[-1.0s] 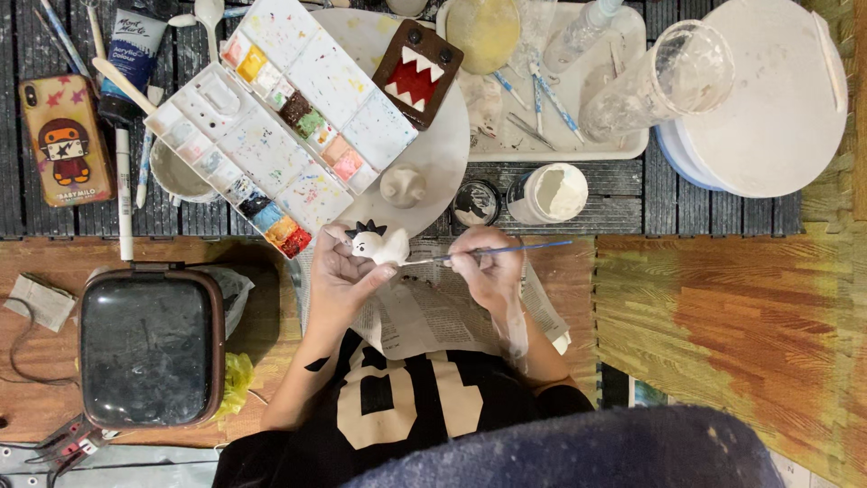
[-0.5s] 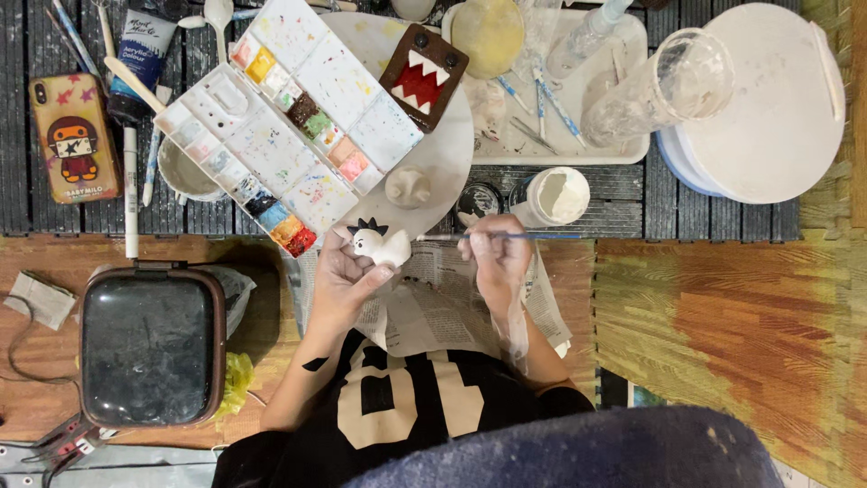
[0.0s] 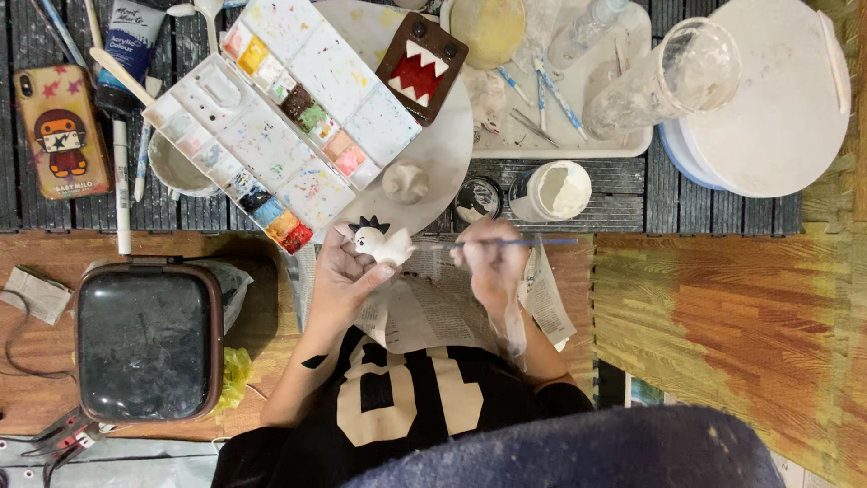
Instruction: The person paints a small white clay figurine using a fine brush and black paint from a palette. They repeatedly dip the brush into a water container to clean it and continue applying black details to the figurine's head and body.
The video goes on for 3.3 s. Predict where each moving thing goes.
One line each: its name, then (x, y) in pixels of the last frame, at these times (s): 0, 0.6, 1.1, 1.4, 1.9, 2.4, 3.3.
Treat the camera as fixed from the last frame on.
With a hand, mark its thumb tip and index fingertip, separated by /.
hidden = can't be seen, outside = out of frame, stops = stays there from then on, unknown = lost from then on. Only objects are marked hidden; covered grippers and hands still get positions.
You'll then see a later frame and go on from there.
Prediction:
fine blue-handled paintbrush: (496, 243) (488, 251) (486, 251) (488, 246) (613, 249) (533, 221) (474, 138)
left hand: (390, 267)/(367, 228) (390, 265)/(362, 233) (388, 264)/(358, 239) (389, 264)/(353, 239) (389, 241)/(350, 242) (392, 250)/(345, 245) (359, 267)/(316, 270)
right hand: (466, 238)/(472, 235) (453, 253)/(461, 243) (456, 254)/(462, 246) (458, 247)/(463, 241) (611, 233)/(603, 218) (533, 222)/(526, 210) (475, 173)/(478, 124)

